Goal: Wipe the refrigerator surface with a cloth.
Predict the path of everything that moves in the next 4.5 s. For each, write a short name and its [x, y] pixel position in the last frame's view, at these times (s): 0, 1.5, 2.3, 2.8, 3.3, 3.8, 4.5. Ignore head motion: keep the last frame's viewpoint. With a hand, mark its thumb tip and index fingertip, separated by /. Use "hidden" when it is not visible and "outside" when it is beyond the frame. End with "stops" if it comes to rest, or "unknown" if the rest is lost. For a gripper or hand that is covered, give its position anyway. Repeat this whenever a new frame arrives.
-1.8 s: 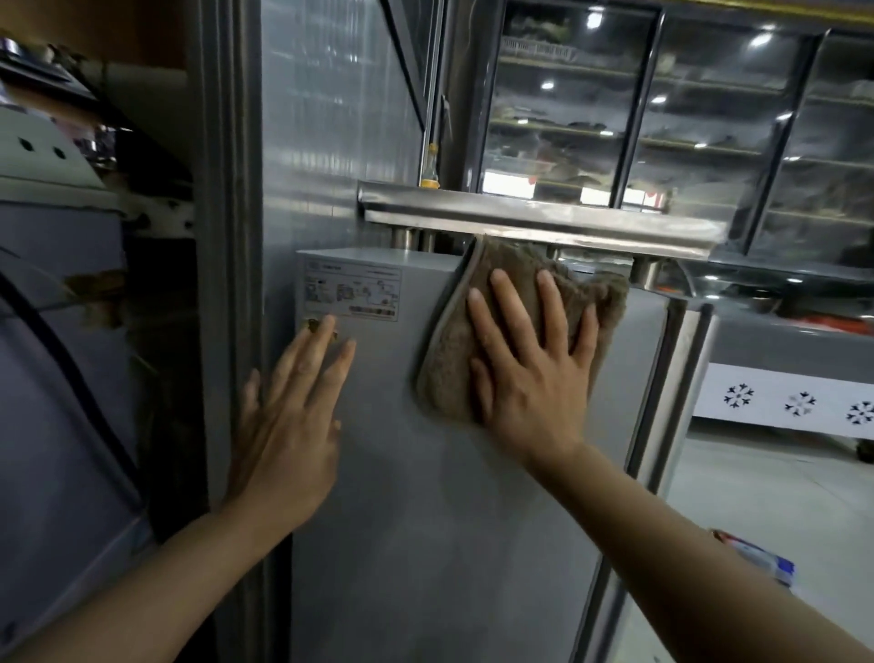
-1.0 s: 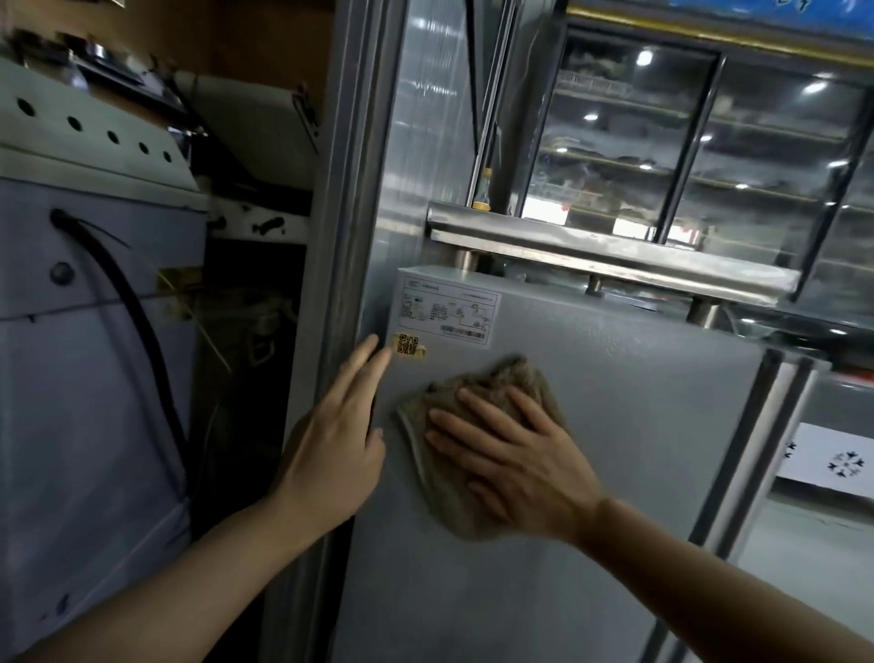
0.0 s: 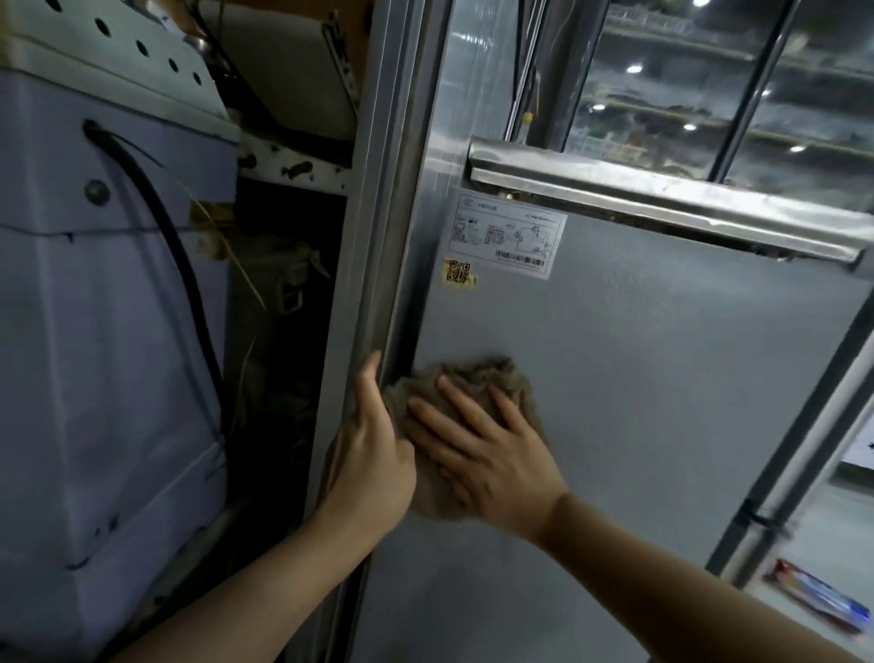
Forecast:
brown cleaning cloth: [462, 431] [754, 393] [700, 491] [625, 510] [548, 488] [469, 455] [443, 540]
left hand: [397, 425]/[379, 337] [480, 523]/[494, 411] [460, 567]/[499, 465] [463, 563]/[489, 465] [425, 560]/[430, 467] [402, 545]/[367, 455] [382, 591]/[376, 500]
right hand: [448, 469]/[414, 413] [726, 400]/[797, 346] [671, 492]/[731, 446] [584, 521]/[591, 462] [515, 501]/[509, 444] [440, 478]/[424, 418] [436, 569]/[404, 515]

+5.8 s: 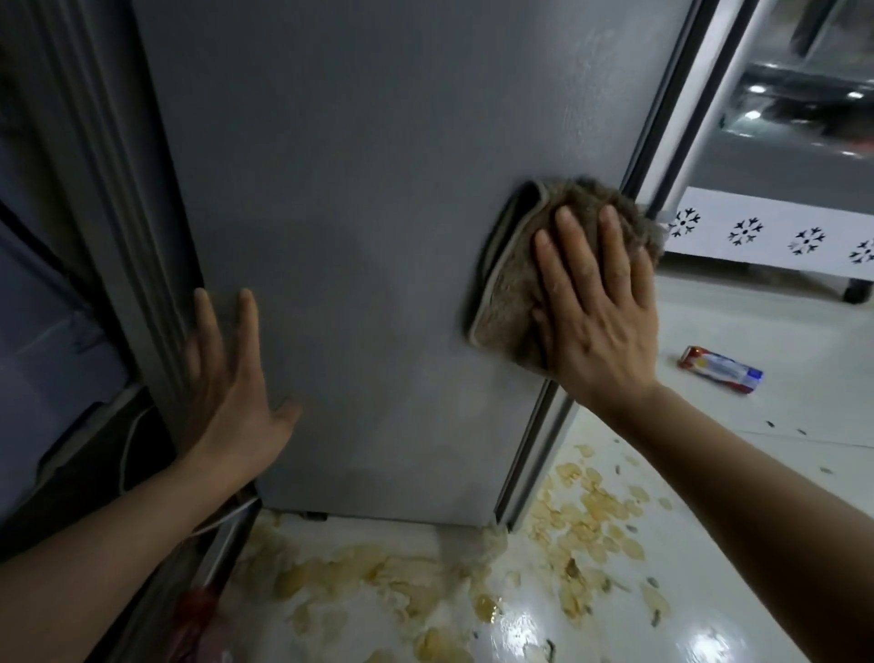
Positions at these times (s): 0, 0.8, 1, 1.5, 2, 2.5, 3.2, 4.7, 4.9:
brown cleaning cloth: [557, 271] [490, 366] [433, 443] [357, 427] [307, 427] [290, 440] [345, 432] [462, 501] [510, 444]
left hand: [300, 392]/[239, 287] [297, 430]/[248, 329] [296, 430]/[245, 332] [275, 441]/[228, 348] [250, 453]/[218, 367] [214, 485]/[201, 418] [261, 488]/[232, 406] [364, 522]/[344, 435] [383, 523]/[380, 433]
right hand: [533, 296]/[550, 223] [451, 400]/[449, 344] [455, 474]/[390, 453] [381, 459]/[316, 434] [337, 456]/[258, 433] [302, 468]/[245, 445] [362, 467]/[299, 434] [487, 521]/[436, 522] [506, 483]/[487, 426]

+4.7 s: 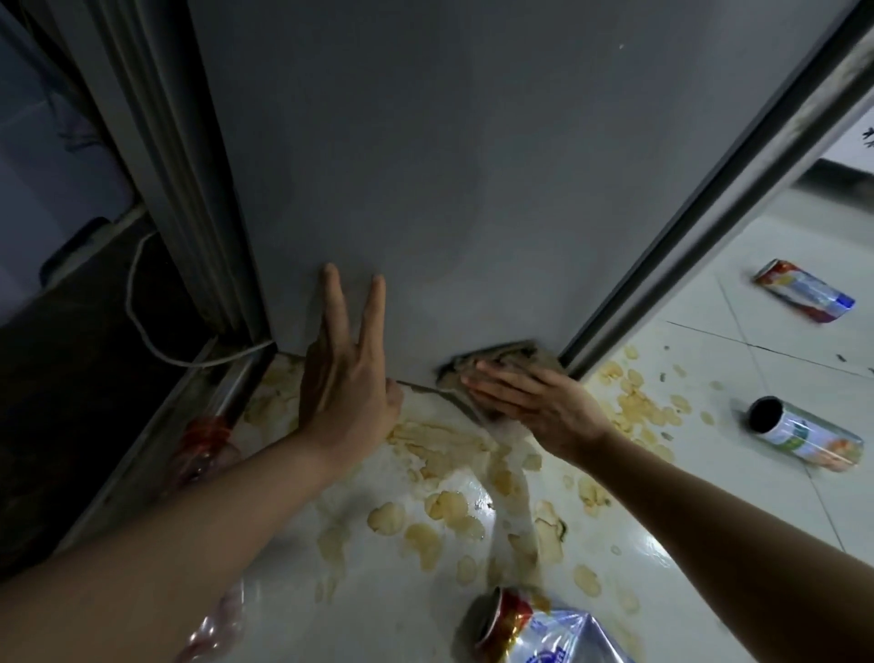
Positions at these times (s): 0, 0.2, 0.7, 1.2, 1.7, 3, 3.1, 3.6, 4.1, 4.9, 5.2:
brown cleaning cloth: [497, 375] [579, 316] [511, 392] [480, 421] [290, 363] [478, 391] [502, 397] [564, 408] [603, 399] [559, 392] [605, 346]
left hand: [389, 377]/[375, 274] [411, 382]/[420, 278] [397, 387]/[420, 294] [330, 401]/[335, 314] [216, 366]/[217, 272] [308, 392]/[347, 300] [319, 393]/[349, 300] [387, 399]/[430, 305] [479, 387]/[567, 307] [490, 371]/[582, 297] [524, 305]/[635, 207]
right hand: [521, 400]/[466, 392] [560, 361]/[558, 288] [541, 421]/[487, 403] [487, 446]/[475, 409] [281, 364]/[290, 357] [498, 425]/[462, 403] [520, 437]/[476, 414] [553, 461]/[532, 430] [604, 412]/[595, 399] [539, 404]/[575, 384] [583, 360]/[618, 341]

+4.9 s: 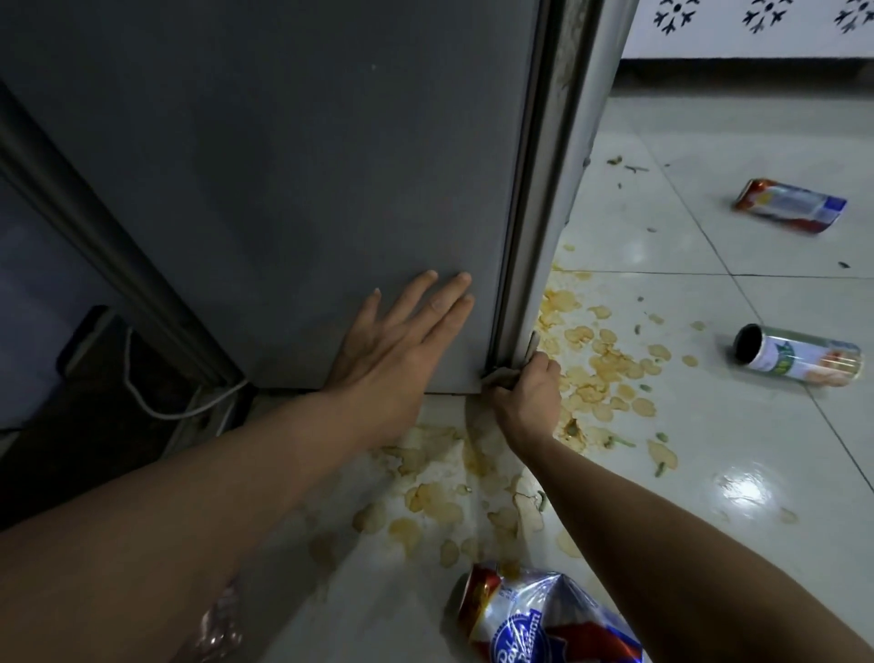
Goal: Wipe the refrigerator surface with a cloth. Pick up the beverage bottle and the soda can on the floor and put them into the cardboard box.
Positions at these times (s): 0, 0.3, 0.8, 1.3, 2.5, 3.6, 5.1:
brown cleaning cloth: [513, 369] [527, 317] [577, 129] outside hidden hidden hidden
left hand: [404, 366]/[467, 280] [399, 303]/[460, 193] [394, 97]/outside outside unknown
right hand: [495, 385]/[528, 358] [508, 335]/[541, 309] [548, 141]/[593, 117] outside unknown

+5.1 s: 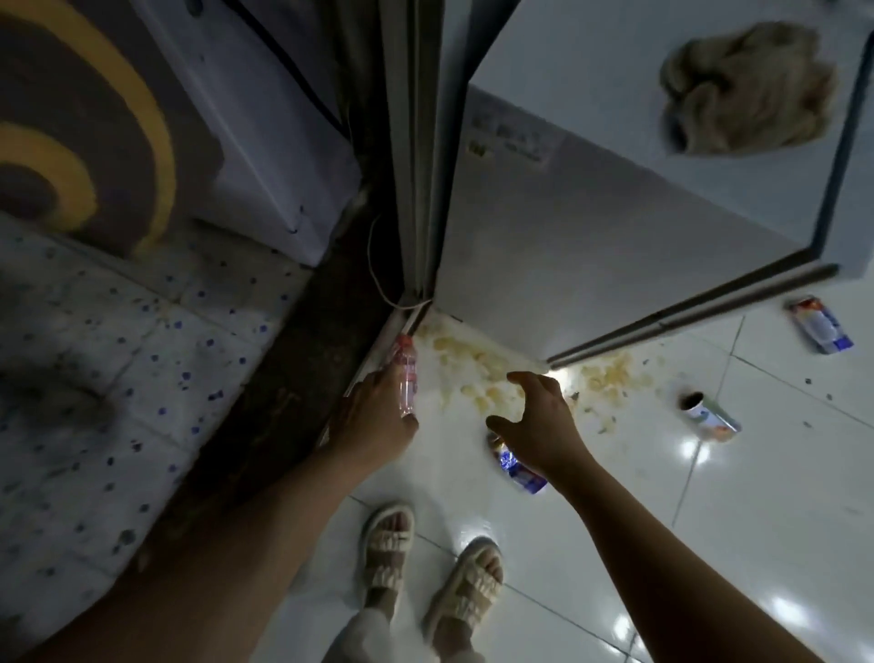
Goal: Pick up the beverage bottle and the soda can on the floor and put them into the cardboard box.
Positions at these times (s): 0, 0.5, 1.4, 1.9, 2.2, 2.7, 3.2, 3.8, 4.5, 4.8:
pink plastic beverage bottle: [404, 375] [404, 375] [404, 375] [476, 390] [471, 397] [549, 417] [783, 425] outside hidden hidden
dented Pabst Blue Ribbon can: [516, 468] [516, 468] [516, 468] [522, 463] [532, 466] [677, 521] outside hidden hidden hidden
left hand: [412, 417]/[403, 367] [419, 415]/[401, 386] [438, 418]/[415, 387] [485, 443]/[473, 406] [483, 448]/[473, 412] [576, 488]/[564, 434] outside unknown
right hand: [488, 420]/[508, 374] [460, 438]/[475, 405] [496, 470]/[517, 445] [517, 490]/[544, 454] [525, 488]/[550, 461] [609, 529]/[663, 514] outside unknown

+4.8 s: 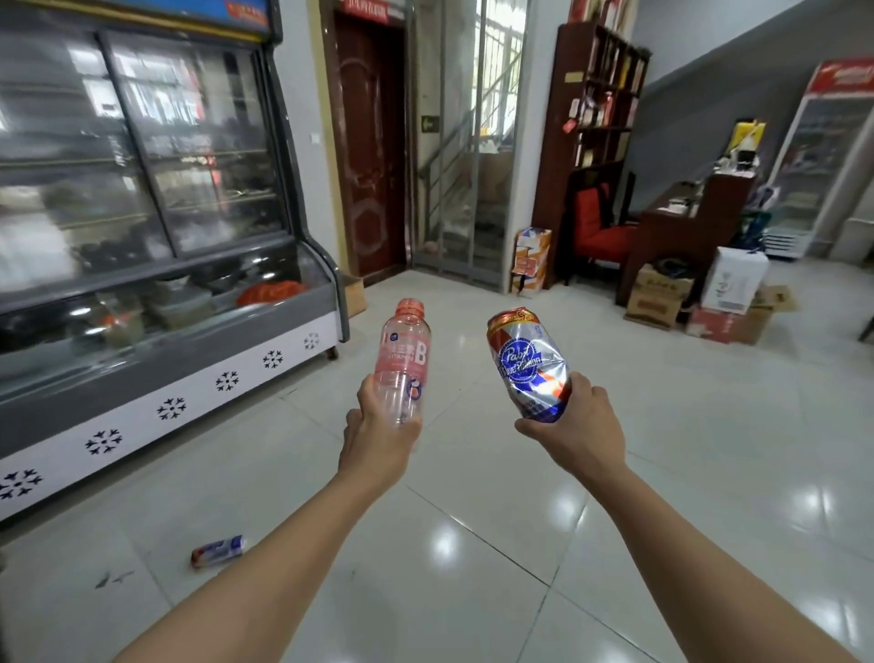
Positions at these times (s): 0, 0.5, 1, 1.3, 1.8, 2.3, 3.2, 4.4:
pink plastic beverage bottle: [402, 362] [475, 259] [503, 231] [499, 219] [491, 200] [484, 191] [444, 182] [385, 184]
dented Pabst Blue Ribbon can: [529, 364] [559, 264] [569, 228] [557, 213] [535, 195] [517, 187] [471, 180] [399, 177]
left hand: [419, 407]/[373, 370] [489, 282]/[459, 259] [515, 247]/[492, 230] [511, 233]/[490, 218] [501, 209]/[484, 198] [496, 197]/[481, 192] [455, 185]/[442, 180] [395, 185]/[385, 182]
right hand: [514, 421]/[562, 377] [548, 299]/[581, 273] [563, 252]/[583, 233] [553, 234]/[570, 218] [532, 210]/[546, 198] [516, 199]/[524, 191] [471, 188]/[477, 182] [404, 183]/[403, 178]

